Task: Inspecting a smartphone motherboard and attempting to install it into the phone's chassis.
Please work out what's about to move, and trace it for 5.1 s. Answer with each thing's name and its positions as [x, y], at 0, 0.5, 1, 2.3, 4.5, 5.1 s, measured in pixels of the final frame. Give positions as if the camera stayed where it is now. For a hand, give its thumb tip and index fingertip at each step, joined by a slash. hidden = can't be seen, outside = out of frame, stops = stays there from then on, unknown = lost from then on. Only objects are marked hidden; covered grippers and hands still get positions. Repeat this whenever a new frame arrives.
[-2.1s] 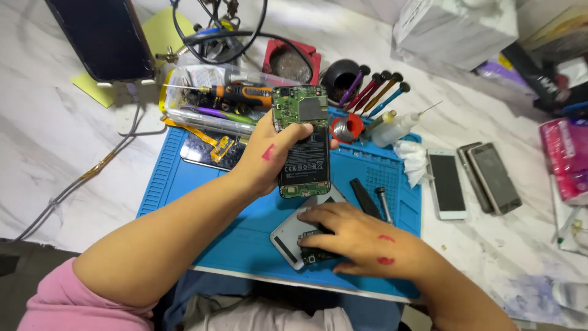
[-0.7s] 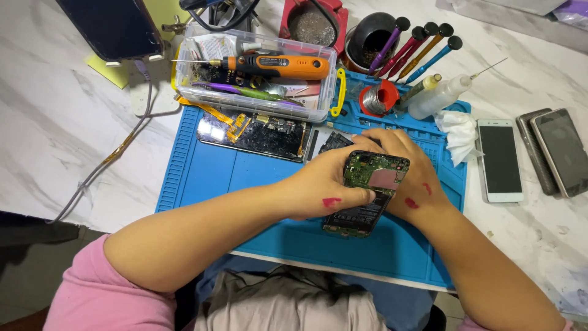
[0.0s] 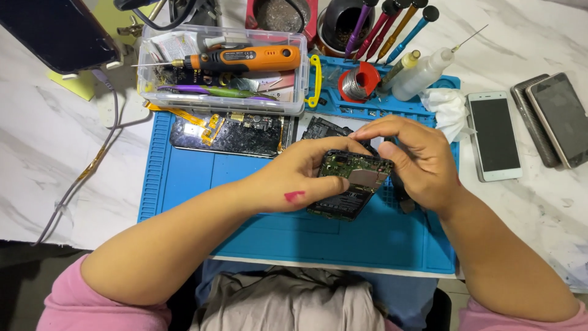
opened smartphone with green motherboard and battery: [350, 185] [357, 181] [357, 181] [362, 186] [363, 175] [354, 175]
left hand: [347, 176]/[373, 159] [348, 180]/[377, 151] [345, 191]/[375, 158] [345, 208]/[377, 171] [344, 197]/[373, 158] [340, 197]/[370, 155]
right hand: [380, 143]/[362, 137] [368, 182]/[350, 128] [366, 192]/[351, 135] [369, 205]/[355, 149] [406, 264]/[397, 266] [354, 189]/[361, 144]

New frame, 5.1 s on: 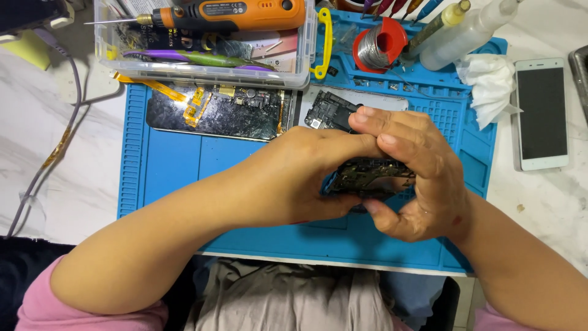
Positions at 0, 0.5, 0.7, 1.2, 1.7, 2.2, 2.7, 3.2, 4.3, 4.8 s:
opened smartphone with green motherboard and battery: [369, 180] [371, 183] [371, 185] [370, 188] [372, 187] [372, 189] [372, 189] [371, 190] stops
left hand: [349, 204]/[392, 154] [346, 206]/[393, 160] [343, 209]/[395, 163] [341, 208]/[395, 169] [339, 208]/[394, 164] [336, 211]/[392, 172] [335, 214]/[393, 173] [329, 215]/[394, 174] [338, 215]/[391, 180] [341, 217]/[389, 179]
right hand: [368, 197]/[383, 143] [370, 196]/[382, 148] [372, 197]/[383, 151] [363, 203]/[383, 157] [364, 198]/[382, 155] [369, 202]/[382, 159] [367, 200]/[385, 161] [371, 203]/[384, 160] [366, 207]/[383, 166] [368, 207]/[382, 170]

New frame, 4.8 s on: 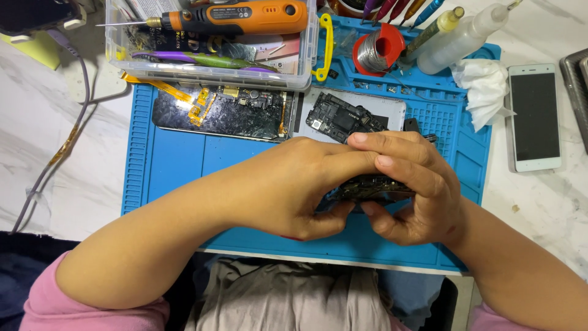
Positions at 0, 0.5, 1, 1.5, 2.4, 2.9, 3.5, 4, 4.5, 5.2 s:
left hand: [342, 212]/[388, 175] [340, 213]/[389, 177] [357, 210]/[392, 173] [354, 211]/[391, 175] [339, 211]/[390, 182] [339, 208]/[386, 177] [338, 210]/[389, 176] [339, 209]/[390, 171] [347, 210]/[387, 180] [337, 206]/[386, 179]
right hand: [368, 202]/[381, 165] [381, 207]/[382, 164] [386, 200]/[382, 164] [380, 202]/[383, 165] [389, 201]/[383, 168] [380, 205]/[382, 163] [368, 201]/[382, 165] [367, 199]/[381, 159] [370, 203]/[380, 163] [364, 205]/[380, 162]

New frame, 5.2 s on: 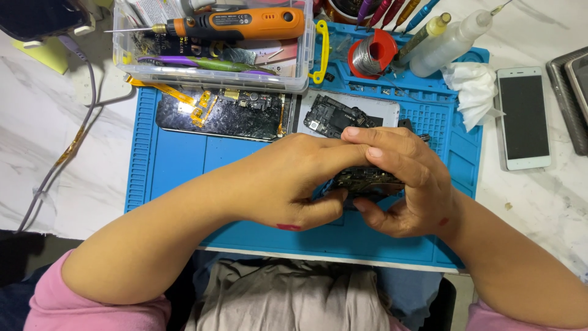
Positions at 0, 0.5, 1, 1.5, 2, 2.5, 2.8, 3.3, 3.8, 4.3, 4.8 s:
opened smartphone with green motherboard and battery: [363, 184] [363, 182] [360, 179] [362, 181] [362, 182] [363, 181] [363, 182] [365, 181] [372, 185] [377, 181] [375, 194]
left hand: [332, 199]/[377, 171] [338, 199]/[379, 168] [334, 200]/[382, 163] [336, 203]/[384, 162] [339, 205]/[384, 163] [342, 204]/[388, 160] [339, 204]/[388, 161] [337, 203]/[390, 163] [349, 205]/[397, 158] [359, 207]/[398, 156] [366, 198]/[404, 165]
right hand: [358, 198]/[372, 155] [357, 195]/[371, 154] [357, 196]/[372, 152] [368, 200]/[374, 152] [384, 194]/[375, 152] [362, 196]/[377, 150] [363, 194]/[377, 151] [361, 191]/[379, 149] [366, 195]/[387, 146] [371, 192]/[395, 141] [380, 187]/[397, 144]

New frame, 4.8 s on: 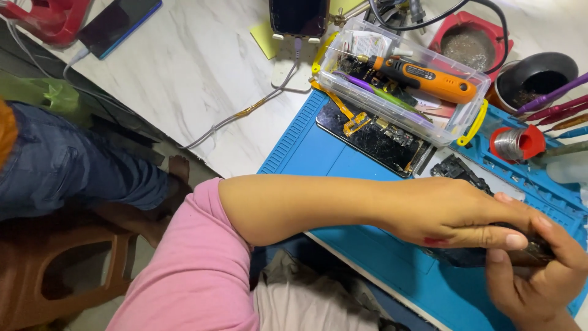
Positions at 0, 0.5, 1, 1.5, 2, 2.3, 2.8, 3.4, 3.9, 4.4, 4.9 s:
opened smartphone with green motherboard and battery: [501, 248] [510, 279] [496, 294] [493, 286] [489, 285] [494, 291] [499, 293] [501, 293] [498, 291] [489, 226] [481, 217]
left hand: [511, 243]/[549, 235] [502, 294]/[524, 274] [488, 312]/[469, 268] [481, 297]/[486, 273] [479, 299]/[496, 276] [485, 299]/[495, 277] [488, 297]/[492, 273] [494, 298]/[492, 272] [493, 296]/[496, 273] [527, 201]/[509, 192] [494, 204]/[508, 184]
right hand: [496, 248]/[538, 217] [516, 293]/[547, 271] [500, 308]/[501, 287] [494, 300]/[485, 280] [500, 307]/[495, 284] [506, 320]/[502, 293] [501, 306]/[498, 293] [503, 307]/[498, 291] [498, 306]/[495, 287] [560, 226]/[506, 216] [504, 224]/[527, 180]

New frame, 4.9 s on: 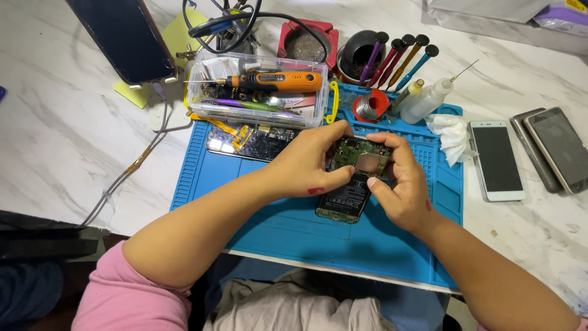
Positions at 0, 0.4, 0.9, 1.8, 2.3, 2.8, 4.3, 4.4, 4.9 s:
opened smartphone with green motherboard and battery: [352, 180] [353, 181] [354, 182] [352, 182] [352, 181] [353, 183] [366, 187] [367, 188] [360, 184]
left hand: [353, 166]/[356, 147] [357, 170]/[358, 147] [357, 173]/[358, 147] [360, 175]/[360, 147] [361, 175]/[356, 150] [360, 173]/[359, 150] [357, 181]/[374, 158] [358, 182]/[375, 159] [356, 178]/[368, 157]
right hand: [372, 178]/[370, 137] [371, 177]/[371, 140] [373, 176]/[370, 142] [371, 176]/[368, 141] [371, 179]/[366, 142] [372, 176]/[367, 143] [363, 185]/[380, 156] [363, 187]/[381, 159] [370, 179]/[380, 152]

